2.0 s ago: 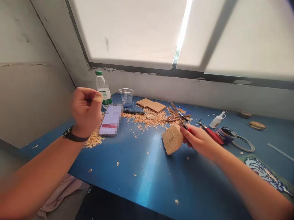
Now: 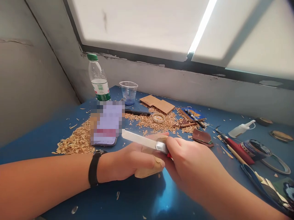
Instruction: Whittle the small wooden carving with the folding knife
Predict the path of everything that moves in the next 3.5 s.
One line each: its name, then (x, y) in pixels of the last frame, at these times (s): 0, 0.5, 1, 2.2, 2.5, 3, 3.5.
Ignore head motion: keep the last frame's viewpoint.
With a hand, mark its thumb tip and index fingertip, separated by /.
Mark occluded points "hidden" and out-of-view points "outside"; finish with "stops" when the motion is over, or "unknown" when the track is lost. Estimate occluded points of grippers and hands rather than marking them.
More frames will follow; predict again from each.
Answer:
small wooden carving block: (150, 166) (153, 166) (154, 157) (154, 149) (154, 147) (152, 145) (152, 145)
red-handled knife: (160, 147) (158, 154) (159, 148) (163, 150) (164, 152) (167, 138) (166, 139)
left hand: (166, 168)/(169, 158) (175, 166)/(168, 162) (174, 160)/(166, 163) (181, 167)/(161, 166) (181, 170)/(159, 162) (171, 157)/(160, 134) (172, 156)/(162, 127)
right hand: (168, 153)/(169, 156) (172, 159)/(169, 160) (174, 156)/(170, 156) (187, 163)/(179, 168) (186, 165)/(178, 171) (163, 147)/(178, 153) (165, 146)/(176, 154)

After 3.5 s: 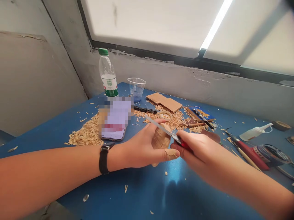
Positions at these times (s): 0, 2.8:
red-handled knife: (175, 137) (176, 143)
left hand: (182, 153)/(170, 124) (183, 154)/(175, 132)
right hand: (174, 143)/(185, 152) (187, 152)/(187, 161)

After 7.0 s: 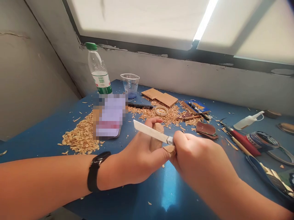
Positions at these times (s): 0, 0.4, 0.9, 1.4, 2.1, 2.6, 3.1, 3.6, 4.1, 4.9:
small wooden carving block: hidden (159, 140) (153, 139) (161, 137) (160, 138) (161, 137) (159, 134) (159, 136) (161, 135) hidden
red-handled knife: (170, 141) (164, 152) (171, 137) (165, 146) (164, 148) (164, 148) (166, 141) (167, 141) (165, 146) (166, 143)
right hand: (177, 145)/(180, 153) (172, 148)/(173, 157) (175, 142)/(179, 150) (172, 146)/(172, 152) (169, 150)/(175, 157) (173, 151)/(174, 156) (178, 146)/(180, 152) (177, 147)/(180, 154) (183, 149)/(181, 156) (183, 148)/(180, 152)

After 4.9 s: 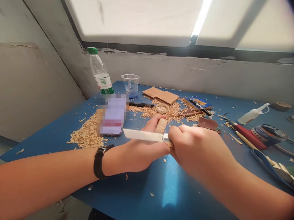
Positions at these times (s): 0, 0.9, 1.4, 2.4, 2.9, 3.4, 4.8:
red-handled knife: (166, 138) (173, 127) (167, 137) (167, 136) (163, 143) (164, 147) (169, 141)
right hand: (183, 142)/(180, 145) (170, 135)/(181, 138) (167, 146)/(175, 144) (168, 142)/(177, 145) (169, 147)/(176, 156) (177, 146)/(177, 156) (184, 144)/(182, 150)

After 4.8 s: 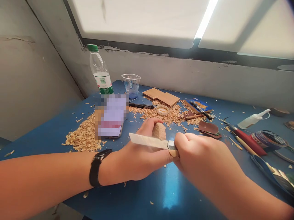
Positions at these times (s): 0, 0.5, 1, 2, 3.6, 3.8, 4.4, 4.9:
small wooden carving block: (158, 134) (163, 140) (161, 135) (161, 136) (159, 136) (158, 134) (162, 140) (158, 136)
red-handled knife: (170, 145) (167, 152) (168, 146) (169, 149) (166, 147) (167, 145) (167, 151) (170, 146)
left hand: (178, 155)/(164, 130) (168, 167)/(169, 130) (174, 154)/(170, 128) (177, 157)/(170, 134) (170, 156)/(170, 130) (175, 150)/(171, 130) (165, 173)/(170, 135) (178, 157)/(169, 129)
right hand: (186, 149)/(184, 155) (173, 152)/(178, 157) (177, 149)/(180, 159) (178, 153)/(183, 162) (174, 147)/(178, 153) (176, 145)/(181, 152) (182, 152)/(182, 160) (188, 152)/(184, 160)

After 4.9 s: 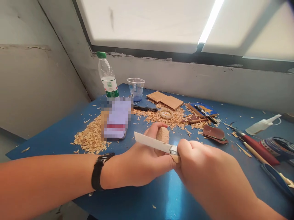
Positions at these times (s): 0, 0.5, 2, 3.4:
left hand: (182, 160)/(173, 132) (178, 162)/(177, 154) (172, 165)/(174, 172) (178, 162)/(174, 138)
right hand: (192, 156)/(188, 164) (185, 154)/(187, 161) (182, 150)/(185, 158) (181, 155)/(184, 164)

